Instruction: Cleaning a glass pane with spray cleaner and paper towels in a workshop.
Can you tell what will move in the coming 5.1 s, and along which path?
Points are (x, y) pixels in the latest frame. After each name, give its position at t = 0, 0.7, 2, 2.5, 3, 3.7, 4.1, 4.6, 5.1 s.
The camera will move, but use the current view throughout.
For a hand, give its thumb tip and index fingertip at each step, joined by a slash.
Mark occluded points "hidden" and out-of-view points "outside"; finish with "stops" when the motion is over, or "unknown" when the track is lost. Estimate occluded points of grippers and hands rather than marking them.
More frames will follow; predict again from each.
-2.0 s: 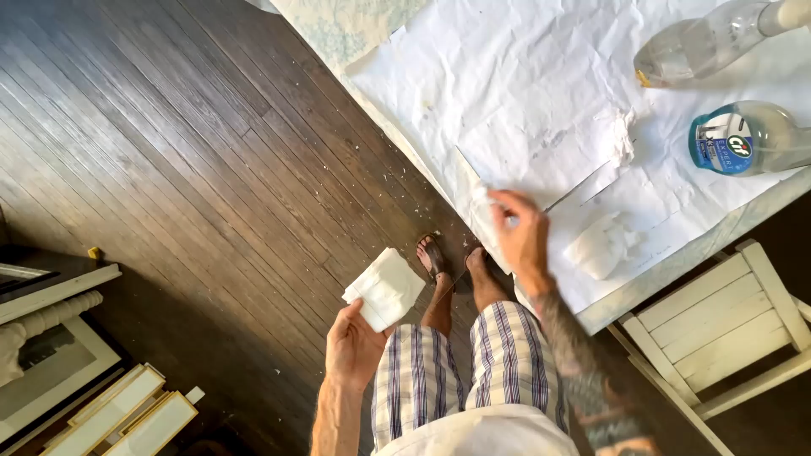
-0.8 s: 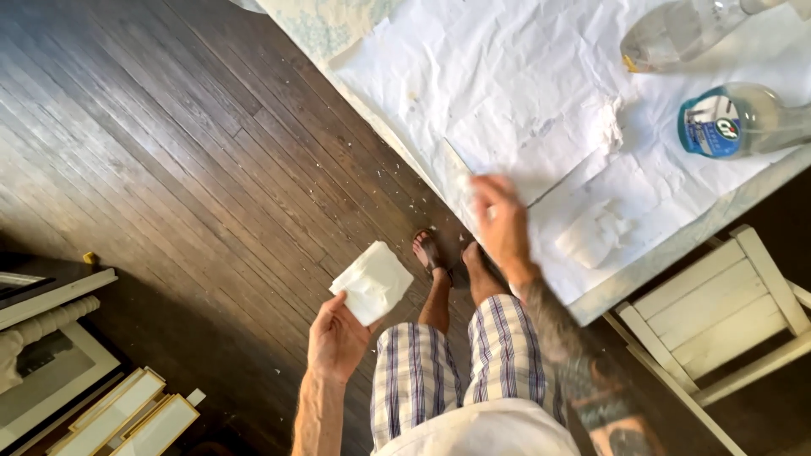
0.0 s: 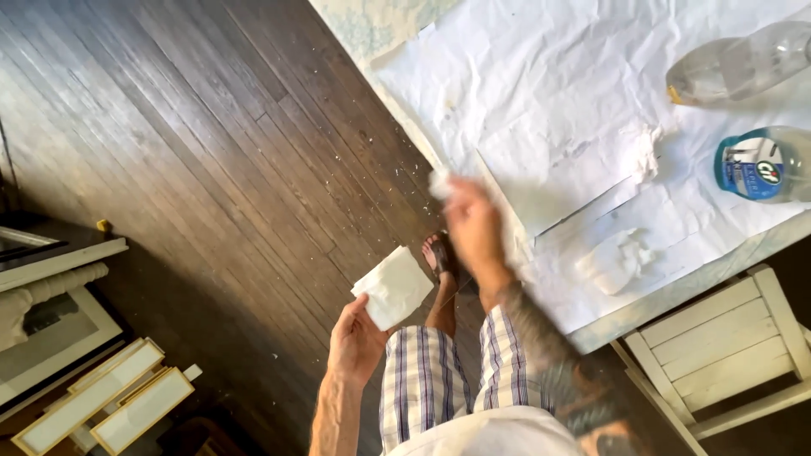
folded white paper towel: (393, 288) (408, 272) (396, 286) (389, 295) (396, 287) (412, 269) (394, 283) stops
ragged crumpled paper towel wad: (441, 185) (303, 269) (667, 203) stops
loosely crumpled white paper towel: (615, 261) (615, 261) (512, 227) (390, 240) (489, 161) (333, 259) (474, 140) (481, 158) (409, 204)
right hand: (451, 205)/(446, 189) (336, 296)/(317, 278) (520, 233)/(517, 214) (401, 252)/(387, 245) (482, 171)/(484, 160) (367, 287)/(334, 269) (471, 163)/(464, 150) (473, 161)/(470, 148) (419, 220)/(411, 208)

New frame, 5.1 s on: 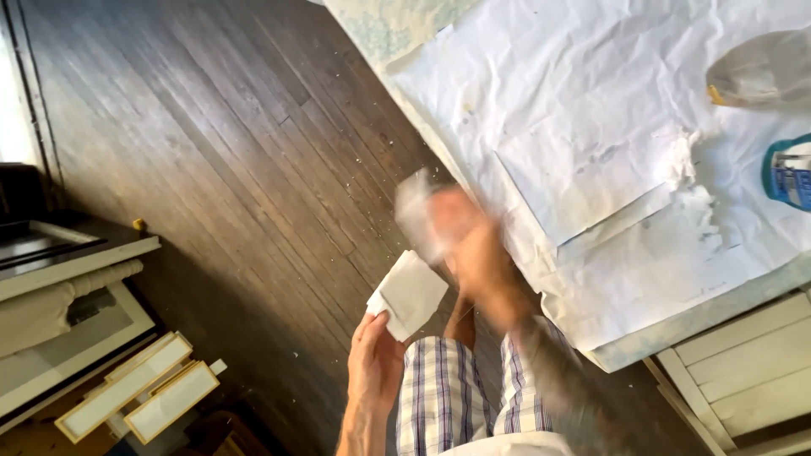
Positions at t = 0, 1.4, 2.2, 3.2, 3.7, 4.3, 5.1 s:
loosely crumpled white paper towel: (421, 213) (567, 262) (529, 206) (454, 292) (411, 351) (478, 300) (522, 215)
left hand: (386, 315)/(391, 304) (387, 313)/(390, 297) (385, 313)/(393, 297) (320, 319)/(400, 294) (322, 314)/(404, 290) (327, 313)/(406, 286) (329, 313)/(406, 288)
right hand: (431, 229)/(423, 217) (580, 261)/(568, 257) (536, 211)/(537, 197) (500, 300)/(473, 295) (464, 349)/(438, 343) (530, 289)/(512, 259) (514, 233)/(505, 219)

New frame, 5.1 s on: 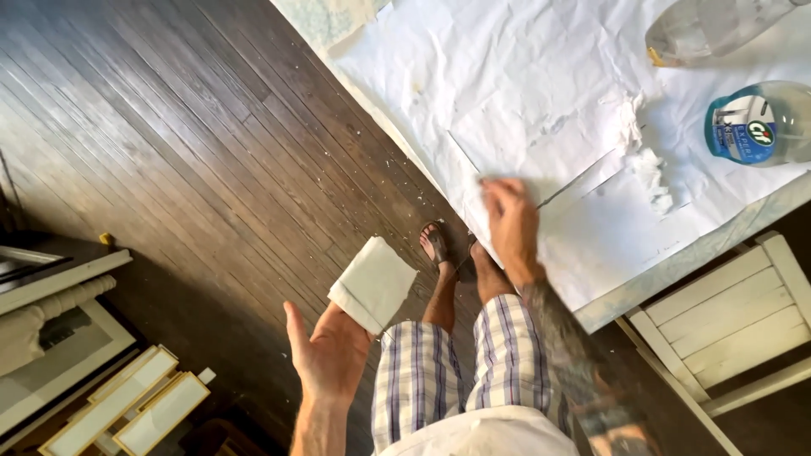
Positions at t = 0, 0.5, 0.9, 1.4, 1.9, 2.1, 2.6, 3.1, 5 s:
clear glass pane: (428, 231) (425, 233) (421, 238) (422, 232) (423, 229) (421, 228) (427, 226) (423, 233) (414, 244)
folded white paper towel: (374, 284) (368, 282) (368, 291) (365, 286) (366, 283) (365, 282) (370, 278) (366, 283) (358, 253)
loosely crumpled white paper towel: (476, 193) (377, 304) (438, 238) (387, 229) (408, 170) (445, 162) (478, 183) (523, 244) (317, 270)
left hand: (284, 308)/(365, 277) (293, 303)/(359, 272) (313, 299)/(349, 273) (322, 299)/(345, 280) (328, 296)/(349, 275) (328, 293)/(348, 272) (332, 296)/(352, 273) (330, 293)/(352, 268) (299, 305)/(350, 259)
right hand: (471, 211)/(460, 198) (407, 286)/(393, 280) (452, 245)/(441, 232) (423, 218)/(400, 209) (424, 169)/(417, 159) (455, 166)/(450, 155) (478, 186)/(474, 171) (521, 230)/(513, 225) (383, 252)/(360, 238)

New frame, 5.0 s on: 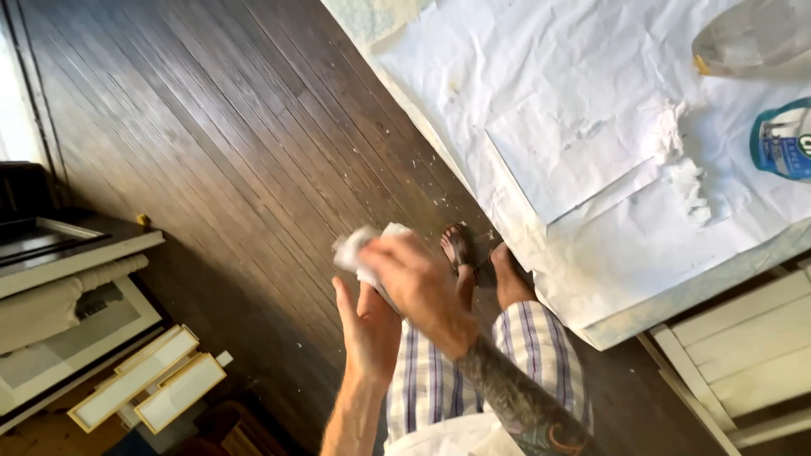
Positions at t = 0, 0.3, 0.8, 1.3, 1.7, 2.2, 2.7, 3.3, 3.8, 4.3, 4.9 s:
clear glass pane: (451, 231) (451, 223) (448, 219) (456, 222) (458, 220) (458, 224) (471, 234) (464, 212) (452, 224) (456, 236) (550, 236)
folded white paper towel: (395, 236) (384, 263) (390, 260) (397, 263) (396, 262) (398, 265) (408, 272) (401, 259) (390, 269) (393, 283) (466, 240)
loosely crumpled white paper towel: (355, 250) (379, 192) (440, 165) (480, 149) (405, 194) (448, 233) (517, 217) (420, 199) (523, 214) (593, 279) (613, 329)
left hand: (337, 280)/(386, 242) (333, 286)/(381, 244) (325, 291)/(378, 241) (322, 298)/(386, 244) (302, 298)/(387, 246) (300, 283)/(387, 251) (331, 279)/(397, 250) (338, 274)/(383, 249) (334, 285)/(345, 304) (388, 291)/(392, 270) (452, 254)/(448, 249)
right hand: (420, 236)/(398, 221) (398, 217)/(385, 201) (441, 170)/(439, 158) (476, 158)/(475, 145) (449, 193)/(434, 183) (479, 247)/(458, 237) (527, 236)/(518, 227) (453, 199)/(436, 192) (529, 214)/(520, 201) (622, 294)/(609, 267) (652, 351)/(641, 328)

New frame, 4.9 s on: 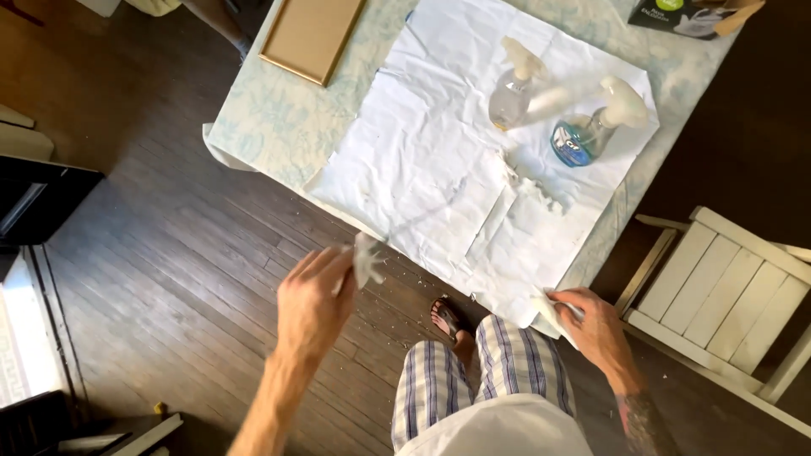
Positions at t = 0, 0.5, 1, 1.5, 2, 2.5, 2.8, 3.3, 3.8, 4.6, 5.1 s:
clear glass pane: (412, 241) (437, 257) (422, 267) (416, 280) (412, 293) (405, 302) (400, 301) (414, 292) (429, 274) (417, 275) (411, 275)
folded white paper towel: (366, 260) (416, 251) (408, 267) (408, 301) (405, 317) (401, 324) (399, 325) (401, 326) (402, 323) (392, 325) (390, 321)
ragged crumpled paper towel wad: (539, 195) (539, 195) (539, 195) (539, 195) (539, 195) (539, 195) (539, 195) (539, 195) (539, 195) (525, 230) (423, 220)
loosely crumpled white paper towel: (547, 312) (536, 262) stops
blue Cif spray bottle: (590, 132) (590, 132) (590, 132) (609, 133) (549, 253) (574, 260) (617, 242) (671, 168) (611, 133) (580, 144) (580, 144)
left hand: (360, 269)/(360, 269) (409, 269)/(418, 266) (426, 308)/(403, 278) (397, 312)/(406, 301) (382, 331)/(394, 319) (374, 340)/(389, 325) (376, 339)/(382, 323) (362, 338)/(389, 321) (350, 334)/(392, 319) (344, 337)/(389, 316) (336, 340)/(384, 314)
right hand: (563, 309)/(550, 296) (547, 258)/(551, 240) (609, 144)/(649, 84) (594, 118)/(597, 99) (525, 272)/(514, 264) (548, 292)/(540, 284) (594, 271)/(581, 264) (640, 162)/(634, 150) (601, 138)/(608, 106) (515, 226)/(517, 216) (412, 228)/(409, 218)

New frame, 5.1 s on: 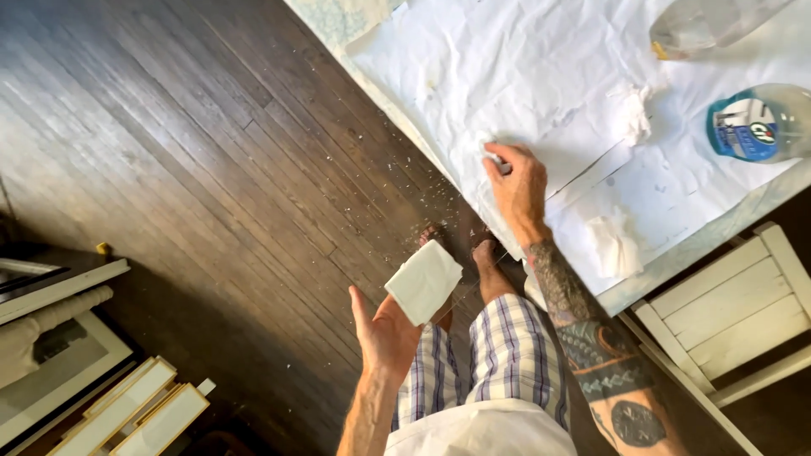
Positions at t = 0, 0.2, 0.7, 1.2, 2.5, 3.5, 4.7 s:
folded white paper towel: (424, 281) (407, 294) (426, 279) (426, 282) (427, 280) stops
ragged crumpled paper towel wad: (492, 153) (372, 224) (510, 160) (507, 197) (459, 291) (299, 295) (677, 154)
left hand: (351, 290)/(415, 266) (347, 293)/(394, 271) (349, 291)/(418, 266) (347, 289)/(417, 268) (352, 280)/(416, 274) (350, 289)/(343, 263) (356, 276)/(414, 262)
right hand: (481, 164)/(481, 149) (406, 224)/(404, 215) (505, 180)/(504, 168) (505, 223)/(503, 217) (468, 300)/(457, 299) (345, 282)/(335, 264) (631, 174)/(645, 156)

